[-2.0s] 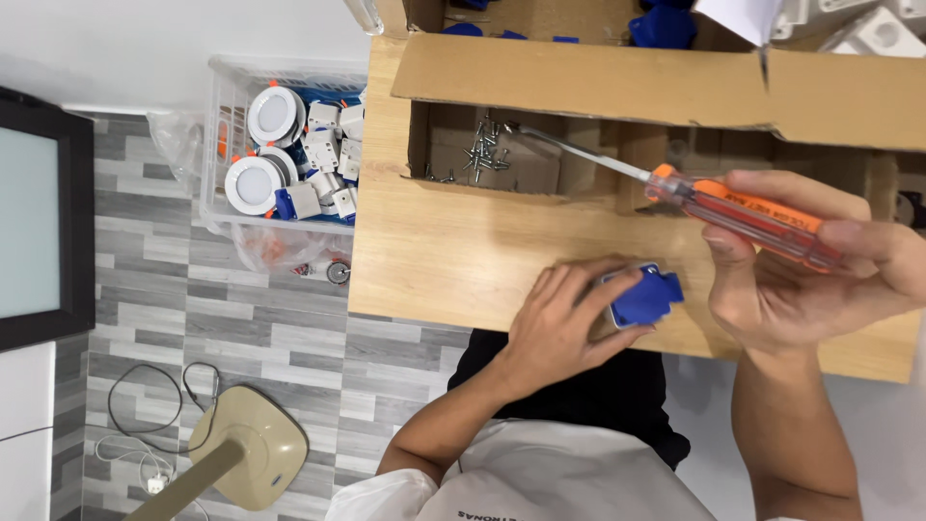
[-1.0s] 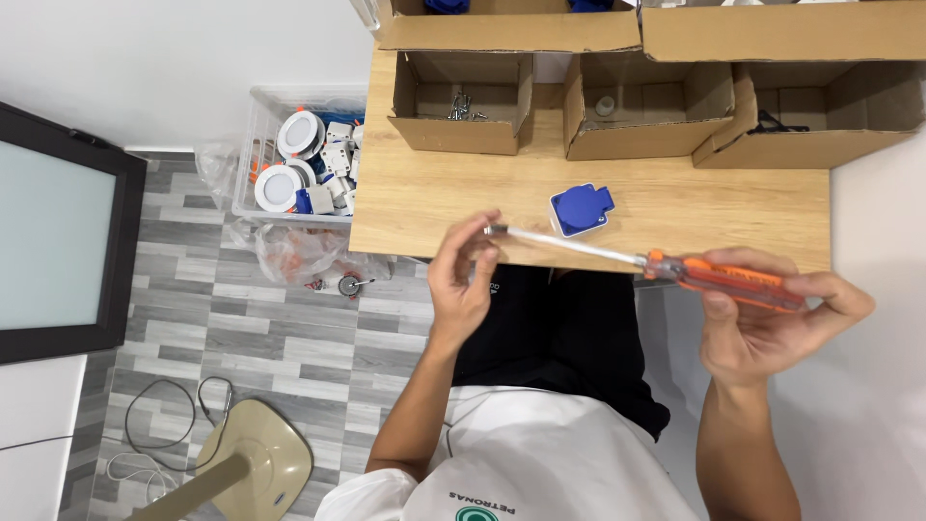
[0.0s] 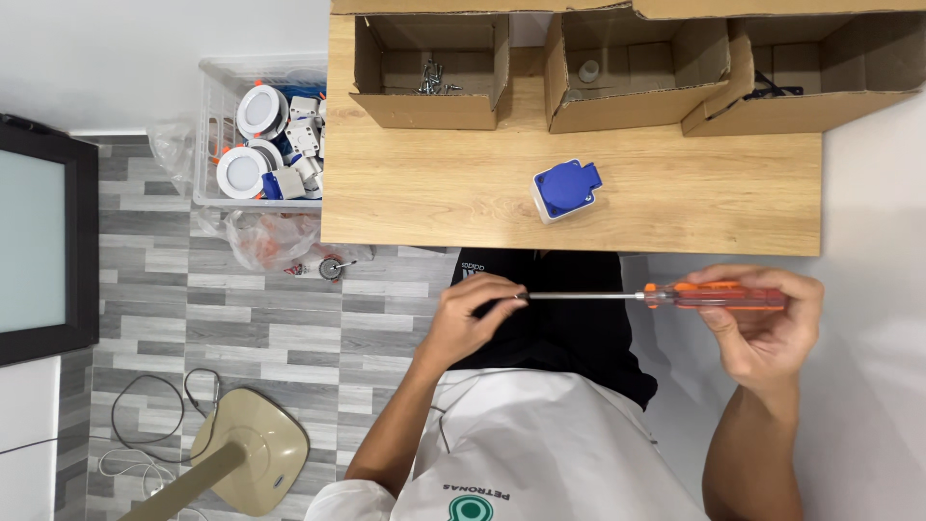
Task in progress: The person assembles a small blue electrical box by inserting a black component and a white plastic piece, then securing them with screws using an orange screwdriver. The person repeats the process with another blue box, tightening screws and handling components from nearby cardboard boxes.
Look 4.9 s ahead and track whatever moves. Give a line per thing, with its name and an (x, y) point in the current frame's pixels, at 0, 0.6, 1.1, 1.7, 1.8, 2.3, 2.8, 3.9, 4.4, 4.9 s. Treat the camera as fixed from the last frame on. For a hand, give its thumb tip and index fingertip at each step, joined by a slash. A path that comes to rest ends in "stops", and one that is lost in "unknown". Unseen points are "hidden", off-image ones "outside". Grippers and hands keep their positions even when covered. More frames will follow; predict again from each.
orange-handled screwdriver: (677, 295) (551, 295) (472, 183) (542, 151) (551, 151) (565, 145) (574, 164) (571, 154) (571, 164) (589, 150)
small metal screw: (518, 295) (528, 279) (547, 250) (556, 214) (557, 217) hidden hidden hidden hidden hidden
left hand: (525, 304)/(525, 289) (562, 324)/(561, 250) (532, 229)/(412, 132) (579, 191)/(529, 98) (586, 190)/(545, 95) (585, 180)/(595, 76) (577, 162)/(620, 110) (610, 177)/(596, 88) (619, 199)/(600, 96) (585, 177)/(613, 92)
right hand: (705, 307)/(748, 285) (564, 300)/(591, 232) (550, 230)/(562, 162) (556, 224)/(565, 158) (557, 224)/(564, 158) (556, 222)/(566, 161) (556, 223)/(565, 163) (558, 222)/(564, 160) (570, 219)/(569, 163) (559, 222)/(570, 170)

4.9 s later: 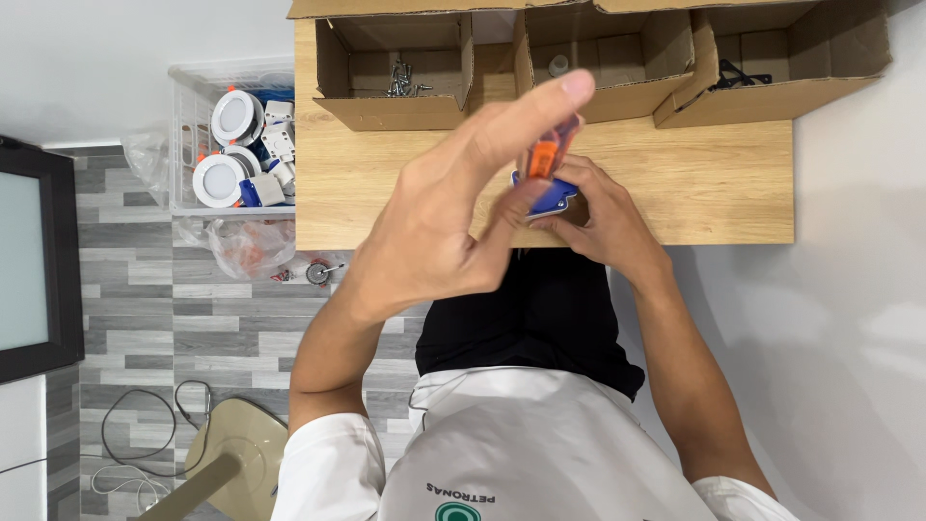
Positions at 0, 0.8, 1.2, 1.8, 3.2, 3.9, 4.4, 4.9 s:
orange-handled screwdriver: (547, 153) (540, 154) (546, 156) (546, 157) (557, 162) (563, 169) stops
left hand: (547, 180)/(564, 95) (569, 176)/(550, 91) (526, 180)/(566, 106) (543, 177)/(556, 104) (566, 176)/(556, 115) (555, 192)/(572, 122) (570, 189)/(560, 118) (580, 208)/(576, 122)
right hand: (536, 221)/(544, 168) (534, 223)/(542, 170) (537, 222)/(546, 173) (537, 220)/(544, 171) (539, 217)/(547, 180) (550, 216)/(558, 188) (548, 215)/(551, 181) (557, 222)/(558, 191)

